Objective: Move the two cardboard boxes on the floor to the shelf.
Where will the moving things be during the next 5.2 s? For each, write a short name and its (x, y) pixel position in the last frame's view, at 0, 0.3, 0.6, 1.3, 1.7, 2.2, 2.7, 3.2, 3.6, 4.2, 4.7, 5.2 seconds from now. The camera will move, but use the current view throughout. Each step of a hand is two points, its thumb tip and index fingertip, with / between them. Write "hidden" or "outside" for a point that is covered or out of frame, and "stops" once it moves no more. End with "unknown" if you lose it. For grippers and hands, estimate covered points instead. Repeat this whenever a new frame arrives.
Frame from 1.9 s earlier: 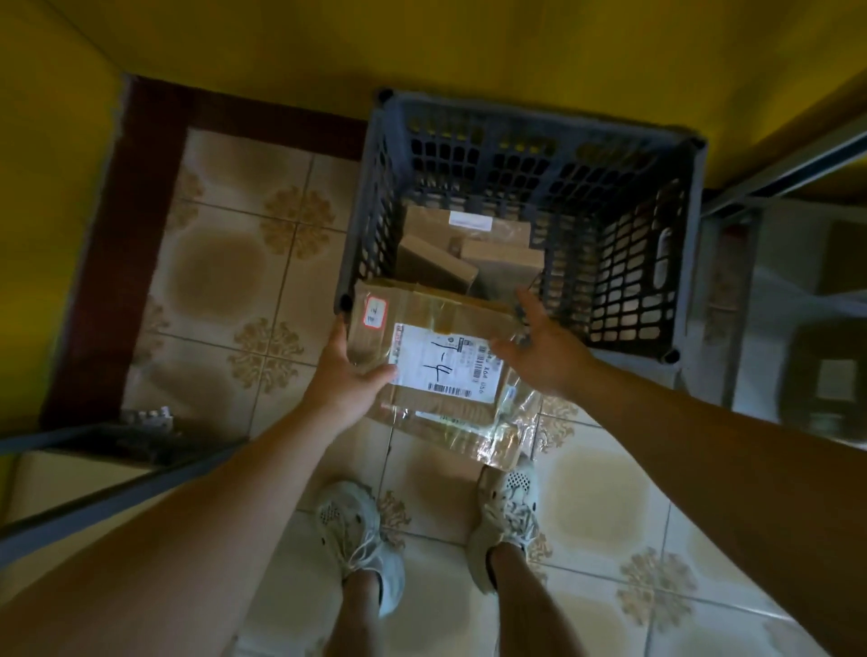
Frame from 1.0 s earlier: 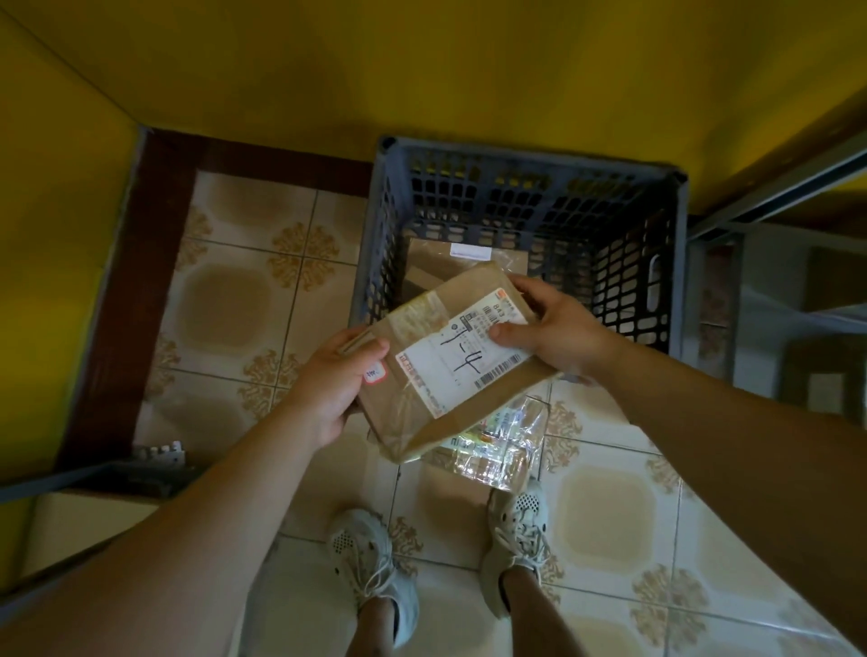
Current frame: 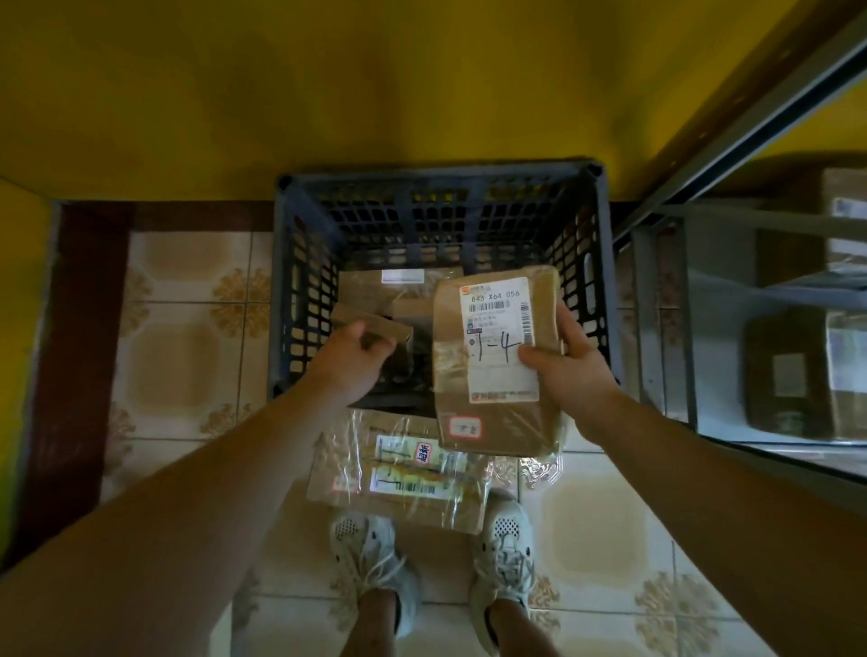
tape-wrapped cardboard box with rounded corners and a white 1-4 label: (496, 359) (507, 348) (501, 349) (468, 348) hidden hidden hidden hidden hidden hidden hidden hidden
flat cardboard box with red and blue stickers: (374, 333) (375, 334) (377, 335) (300, 298) hidden hidden hidden hidden hidden hidden hidden hidden
left hand: (391, 334)/(391, 328) (392, 355)/(386, 305) (386, 359)/(400, 313) (258, 303)/(241, 291) unknown
right hand: (520, 348)/(542, 297) (523, 332)/(524, 306) (518, 332)/(516, 313) (509, 324)/(521, 287) unknown

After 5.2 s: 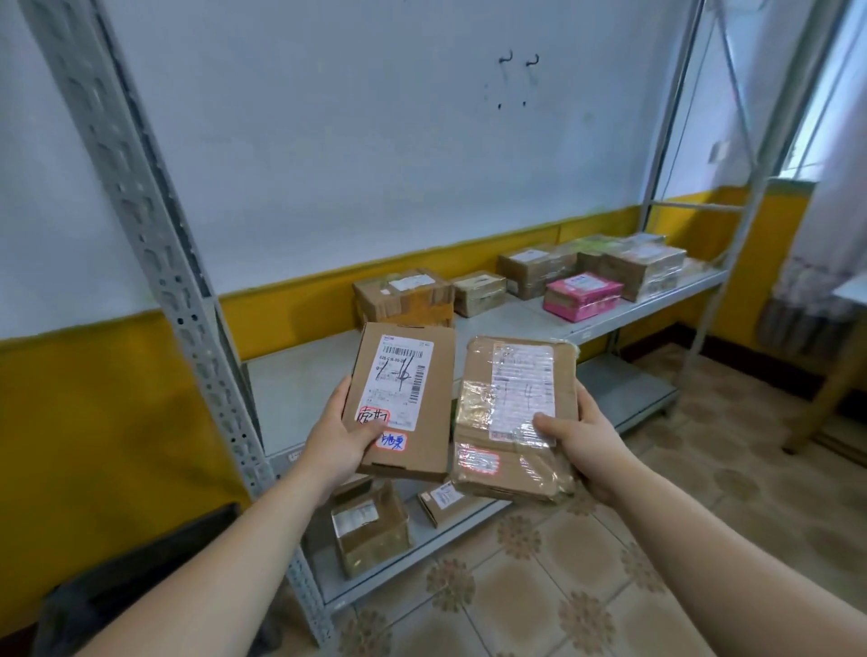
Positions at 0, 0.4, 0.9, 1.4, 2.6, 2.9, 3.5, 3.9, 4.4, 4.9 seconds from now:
tape-wrapped cardboard box with rounded corners and a white 1-4 label: (516, 416) (524, 361) (513, 338) (507, 327) (508, 316) (511, 309) (521, 311) stops
flat cardboard box with red and blue stickers: (400, 398) (429, 354) (436, 351) (449, 349) (442, 335) (438, 340) (441, 342) (441, 342) (436, 345) (443, 347)
left hand: (384, 419)/(353, 372) (418, 365)/(400, 338) (426, 357)/(413, 337) (434, 360)/(419, 341) (490, 334)/(465, 326) (465, 343)/(434, 342) (468, 348)/(438, 343) (464, 349)/(436, 343) (446, 368)/(411, 355) (448, 370)/(424, 355)
right hand: (532, 423)/(553, 372) (535, 360)/(558, 332) (520, 330)/(536, 315) (515, 319)/(523, 313) (507, 313)/(500, 301) (508, 306)/(502, 295) (518, 310)/(511, 302) (518, 309)/(512, 302) (487, 333)/(473, 318) (502, 342)/(484, 349)

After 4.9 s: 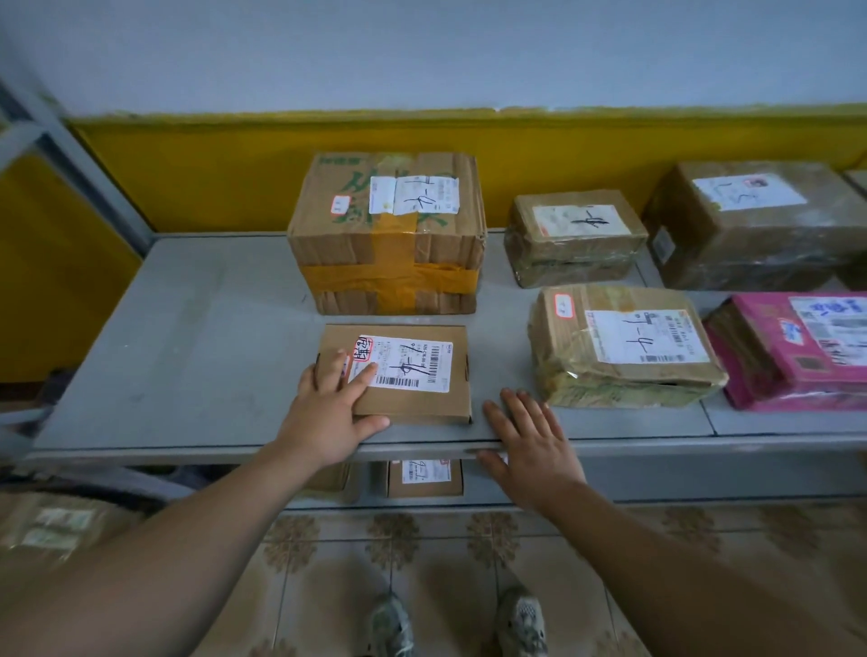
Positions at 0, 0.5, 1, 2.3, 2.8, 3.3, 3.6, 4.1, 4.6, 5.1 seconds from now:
long cardboard box with clear tape and a 1-4 label: hidden hidden hidden (120, 428) (120, 428) (120, 428) (120, 428) (125, 423) (85, 410) outside
flat cardboard box with red stickers: hidden hidden hidden (132, 444) (132, 444) (132, 444) (132, 444) (139, 442) (129, 419) outside
left hand: (386, 413)/(369, 357) (386, 407)/(368, 350) (270, 475)/(230, 394) outside outside outside (41, 442)/(52, 433) (106, 445)/(120, 411) (79, 422)/(80, 397) outside
right hand: (490, 446)/(489, 391) (479, 441)/(487, 394) (365, 402)/(377, 339) outside outside (9, 382)/(31, 382) (87, 422)/(118, 411) (141, 441)/(151, 432) (123, 421)/(136, 415) outside

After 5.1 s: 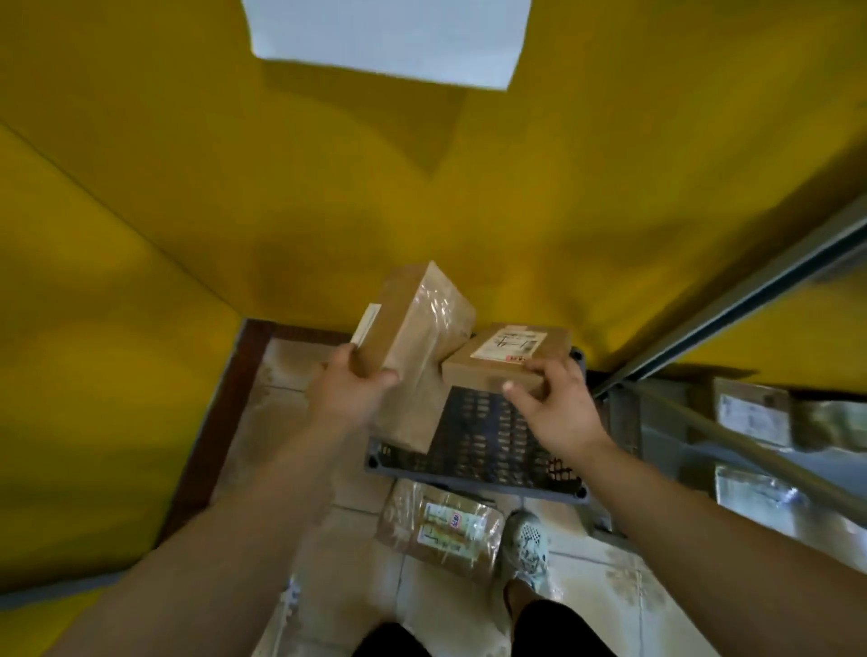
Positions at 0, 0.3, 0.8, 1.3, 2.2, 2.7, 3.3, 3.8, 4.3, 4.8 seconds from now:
long cardboard box with clear tape and a 1-4 label: (410, 352) (333, 383) (129, 606) hidden hidden hidden hidden hidden hidden hidden
flat cardboard box with red stickers: (505, 359) (474, 414) (651, 581) hidden hidden hidden hidden hidden hidden hidden
left hand: (404, 367)/(364, 348) (302, 409)/(256, 371) outside/(28, 542) unknown
right hand: (506, 382)/(521, 363) (523, 422)/(554, 376) outside unknown

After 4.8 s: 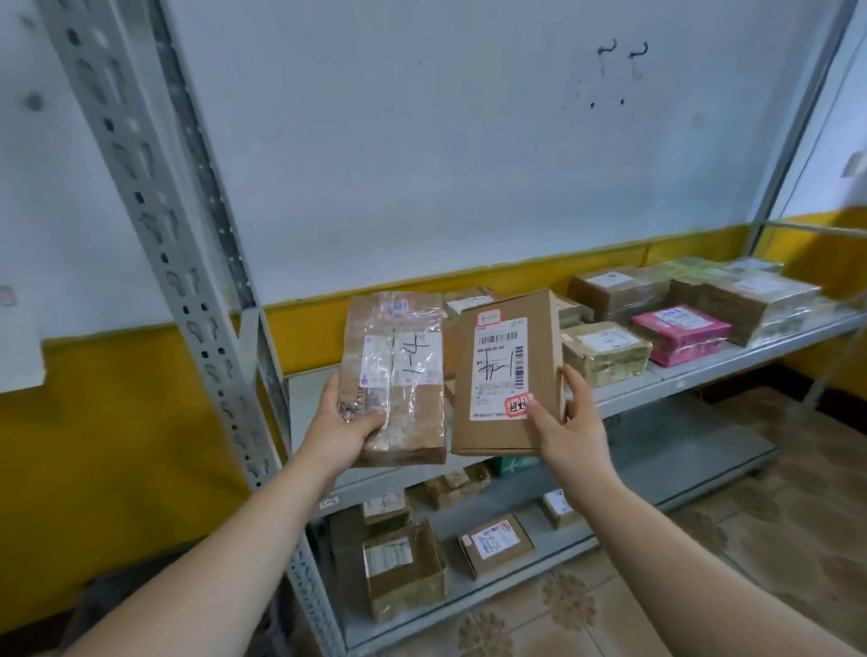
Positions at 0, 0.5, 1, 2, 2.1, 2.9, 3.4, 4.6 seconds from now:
long cardboard box with clear tape and a 1-4 label: (393, 377) (367, 396) (357, 409) (363, 389) (367, 387) (341, 361) (341, 360) (351, 359)
flat cardboard box with red stickers: (507, 374) (461, 382) (447, 391) (450, 400) (449, 400) (444, 399) (444, 399) (432, 405)
left hand: (386, 408)/(345, 364) (363, 419)/(320, 382) (356, 417)/(326, 401) (380, 423)/(352, 390) (367, 420)/(353, 384) (344, 373)/(335, 351) (345, 378)/(338, 354) (438, 423)/(408, 409)
right hand: (529, 396)/(562, 359) (479, 392)/(499, 367) (463, 396)/(480, 379) (452, 395)/(461, 376) (447, 395)/(460, 375) (440, 395)/(457, 374) (439, 394)/(457, 374) (468, 394)/(473, 381)

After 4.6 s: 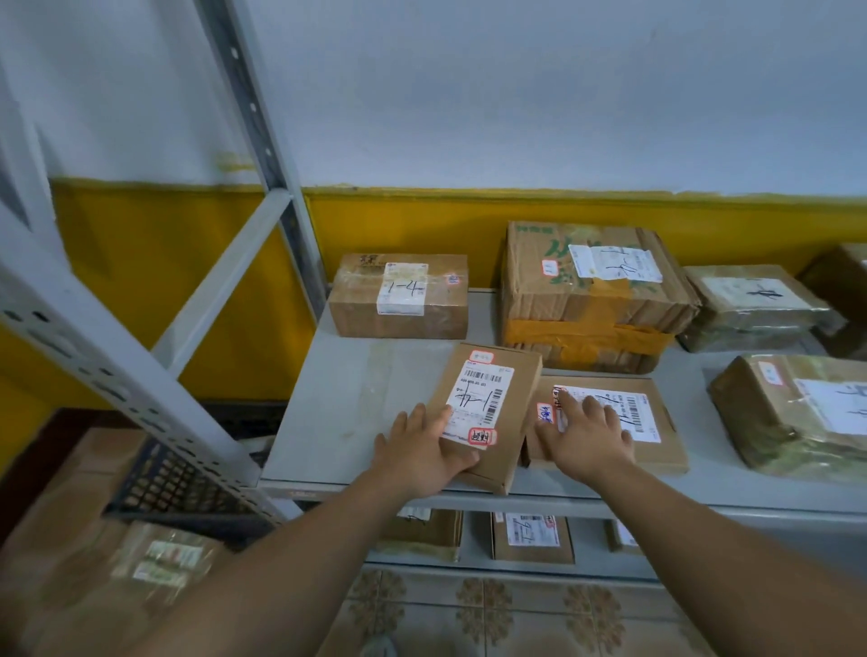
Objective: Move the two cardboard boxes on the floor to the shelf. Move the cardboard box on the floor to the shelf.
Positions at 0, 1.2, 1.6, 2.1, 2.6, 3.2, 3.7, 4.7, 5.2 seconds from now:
flat cardboard box with red stickers: (481, 413) (418, 415) (388, 409) (385, 410) (382, 423) (382, 423) (382, 423) hidden hidden
left hand: (477, 450)/(447, 402) (435, 467)/(428, 388) (421, 452)/(409, 379) (426, 455)/(405, 389) (423, 443)/(398, 387) (249, 566)/(242, 470) outside outside/(5, 534) (103, 560)/(100, 542)
right hand: (544, 414)/(563, 389) (525, 419)/(549, 389) (535, 417)/(563, 388) (541, 424)/(568, 392) (536, 417)/(563, 385) (339, 449)/(379, 394) outside/(48, 530) (105, 488)/(152, 469) (188, 547)/(226, 526)

